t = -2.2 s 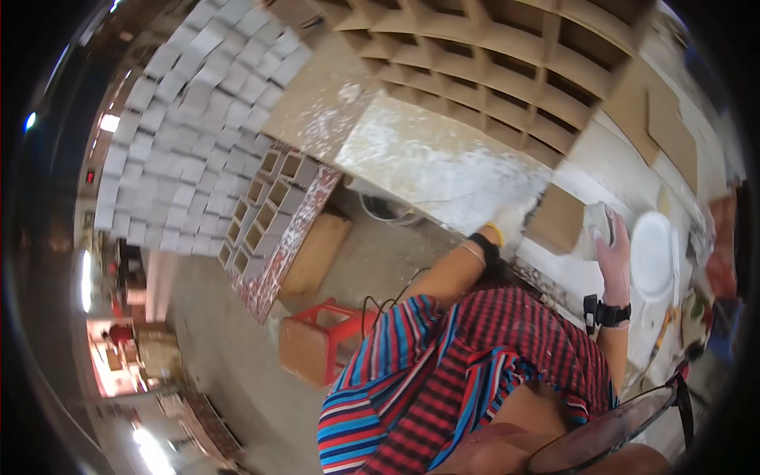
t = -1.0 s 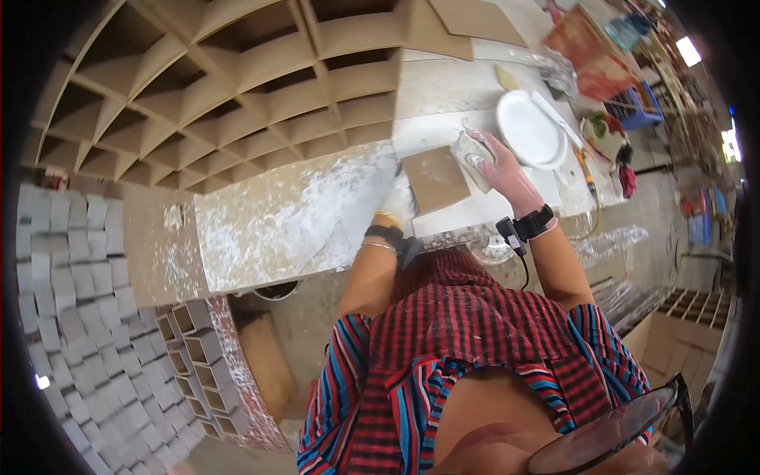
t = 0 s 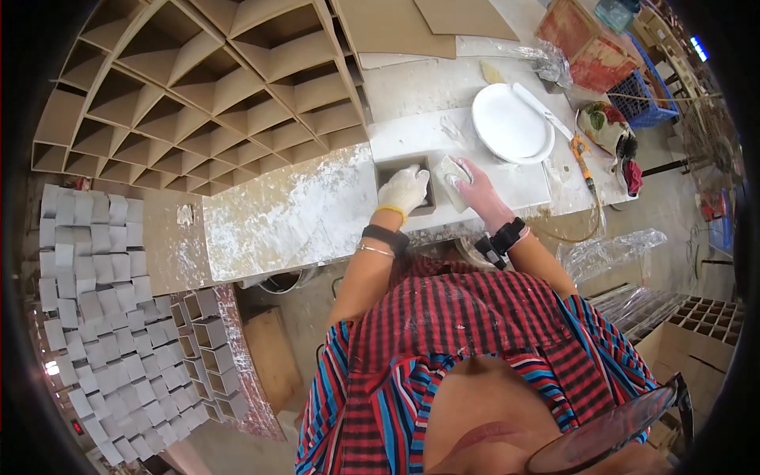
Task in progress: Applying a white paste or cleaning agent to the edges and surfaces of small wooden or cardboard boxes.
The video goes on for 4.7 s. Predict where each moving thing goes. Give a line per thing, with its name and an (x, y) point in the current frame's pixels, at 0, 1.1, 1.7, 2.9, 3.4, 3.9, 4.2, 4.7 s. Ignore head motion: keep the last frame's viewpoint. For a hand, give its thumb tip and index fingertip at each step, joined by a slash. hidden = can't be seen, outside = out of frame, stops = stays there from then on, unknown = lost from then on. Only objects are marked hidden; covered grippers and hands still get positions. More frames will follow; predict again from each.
small open-top wooden box: (404, 184) (410, 188) (408, 187) (416, 193) (420, 187) (412, 187) (409, 188) (404, 184)
paste-covered sponge: (452, 182) (447, 179) (426, 210) (385, 177) (395, 159) (407, 152) (416, 158) (467, 141)
left hand: (425, 173)/(416, 172) (411, 218)/(387, 180) (407, 219)/(380, 180) (411, 210)/(390, 193) (424, 216)/(416, 184) (417, 218)/(417, 198) (414, 219)/(414, 200) (421, 199)/(415, 180)
right hand: (452, 180)/(451, 161) (449, 179)/(447, 159) (431, 212)/(424, 195) (392, 178)/(381, 168) (399, 157)/(386, 148) (400, 154)/(385, 144) (419, 156)/(407, 147) (471, 140)/(472, 125)

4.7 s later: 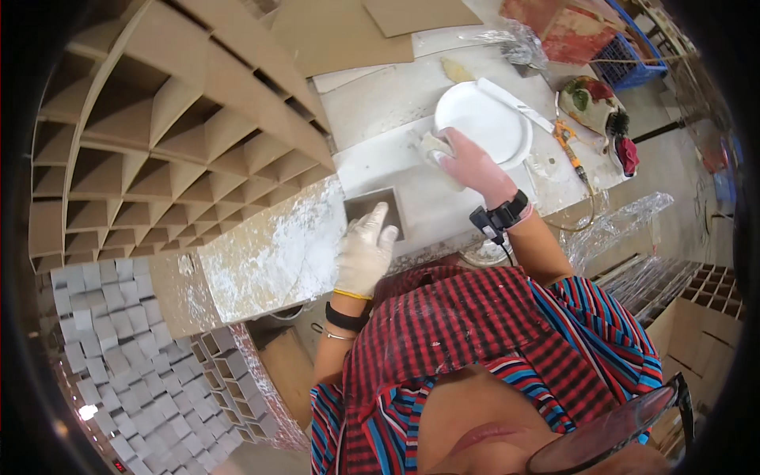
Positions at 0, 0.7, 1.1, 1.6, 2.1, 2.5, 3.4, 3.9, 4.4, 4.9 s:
small open-top wooden box: (374, 215) (371, 223) (369, 227) (397, 179) (370, 176) (358, 189) (381, 205) (367, 195) (365, 191) (365, 202)
paste-covered sponge: (436, 154) (489, 138) (519, 139) (468, 160) (385, 208) (368, 206) (362, 187) (358, 204) (346, 224) (384, 222)
left hand: (394, 229)/(386, 208) (380, 206)/(382, 203) (363, 207)/(369, 213) (351, 180)/(377, 165) (328, 184)/(361, 163) (319, 184)/(350, 167) (340, 178)/(369, 171) (325, 171)/(361, 161) (347, 192)/(365, 177) (329, 184)/(360, 172)
right hand: (440, 154)/(439, 135) (490, 136)/(485, 124) (517, 129)/(505, 113) (465, 153)/(456, 136) (397, 211)/(377, 189) (380, 220)/(355, 201) (365, 192)/(343, 170) (379, 218)/(350, 202) (368, 232)/(338, 215) (398, 226)/(369, 211)

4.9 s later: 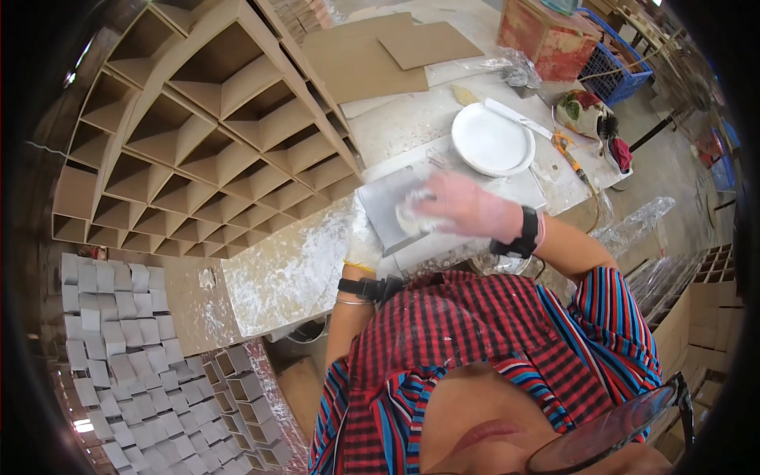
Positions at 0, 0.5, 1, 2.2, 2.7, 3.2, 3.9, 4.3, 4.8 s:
small open-top wooden box: (395, 207) (399, 204) (410, 210) (385, 182) (389, 190) (407, 200) (423, 208) (422, 213) (426, 226)
paste-covered sponge: (418, 213) (403, 234) (425, 140) (396, 214) (414, 196) (406, 170) (394, 169) (390, 149) (384, 213)
left hand: (364, 190)/(390, 181) (395, 203)/(403, 189) (380, 203)/(397, 195) (354, 188)/(384, 176) (347, 184)/(378, 169) (359, 180)/(392, 170) (392, 180)/(410, 174) (392, 193)/(406, 185) (393, 192)/(403, 186)
right hand: (430, 218)/(406, 202) (423, 236)/(394, 231) (429, 148)/(412, 121) (410, 224)/(392, 206) (427, 197)/(402, 182) (416, 182)/(392, 163) (409, 176)/(386, 155) (400, 166)/(377, 146) (402, 219)/(377, 210)

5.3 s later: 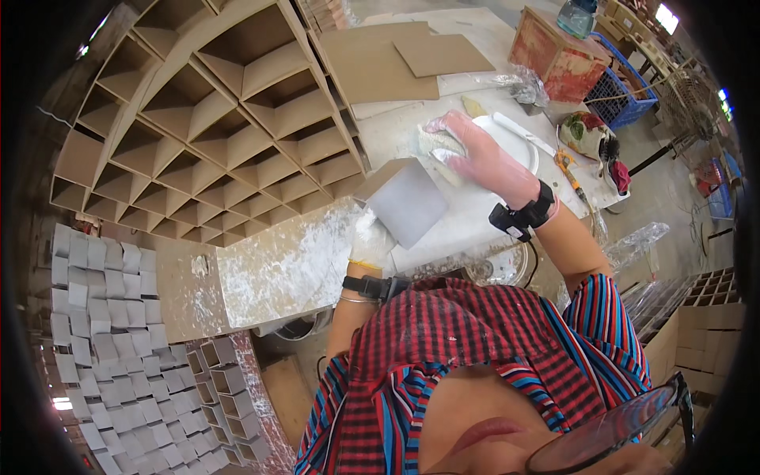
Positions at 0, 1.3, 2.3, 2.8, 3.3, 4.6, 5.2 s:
small open-top wooden box: (403, 201) (391, 191) (410, 211) (421, 222) (415, 226) (413, 208) (384, 189)
paste-covered sponge: (441, 151) (440, 162) (406, 196) (396, 199) (397, 219) (428, 156) (405, 206)
left hand: (372, 198)/(391, 185) (356, 182)/(385, 169) (374, 178)/(410, 176) (389, 189)/(408, 186) (404, 200)/(412, 189) (386, 203)/(402, 189) (361, 185)/(386, 174)
right hand: (448, 156)/(432, 130) (440, 167)/(429, 144) (417, 202)/(397, 188) (406, 200)/(382, 183) (409, 224)/(387, 207) (433, 156)/(419, 133) (414, 221)/(400, 198)

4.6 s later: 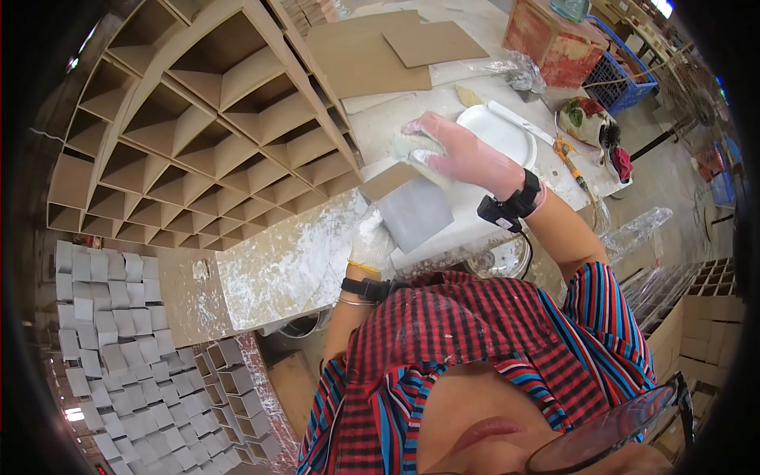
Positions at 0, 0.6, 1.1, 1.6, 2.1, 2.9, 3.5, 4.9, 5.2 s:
small open-top wooden box: (407, 205) (378, 187) (377, 185) (395, 201) (408, 214) (413, 225) stops
paste-covered sponge: (419, 153) (398, 206) (425, 180) (412, 168) (395, 198) (382, 216) (382, 191) (409, 189) (408, 210)
left hand: (379, 202)/(396, 187) (354, 184)/(379, 171) (360, 189)/(377, 174) (369, 198)/(385, 187) (378, 195)/(395, 185) (380, 202)/(398, 192) (383, 200)/(398, 193) (382, 194)/(405, 189) (384, 197)/(407, 195)
right hand: (425, 153)/(409, 129) (407, 221)/(392, 198) (431, 192)/(416, 167) (422, 176)/(399, 153) (411, 202)/(384, 184) (398, 211)/(373, 197) (396, 200)/(375, 184) (427, 207)/(402, 189) (423, 218)/(398, 203)

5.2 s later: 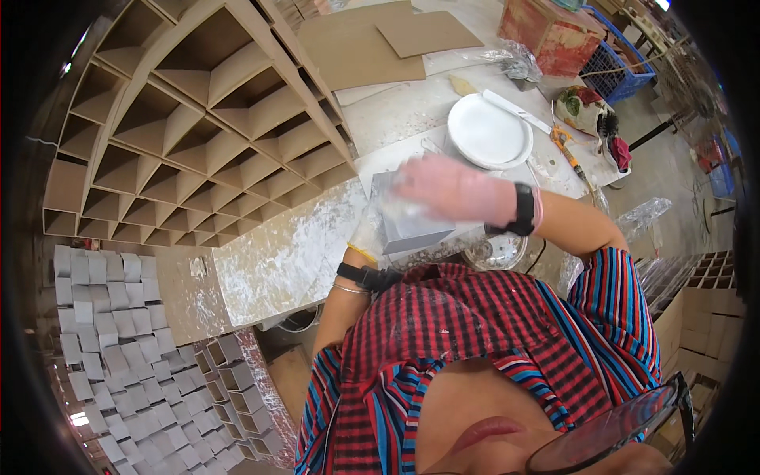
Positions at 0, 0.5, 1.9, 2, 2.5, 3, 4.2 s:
small open-top wooden box: (412, 214) (411, 195) (401, 210) (402, 203) (403, 200) (404, 197) (325, 286)
paste-covered sponge: (403, 202) (433, 133) (397, 222) (389, 242) (411, 221) (426, 130) (342, 317)
right hand: (418, 210)/(392, 194) (433, 134)/(417, 110) (412, 221)/(386, 214) (408, 238)/(381, 236) (421, 227)/(392, 217) (428, 136)/(413, 112) (360, 307)/(331, 314)

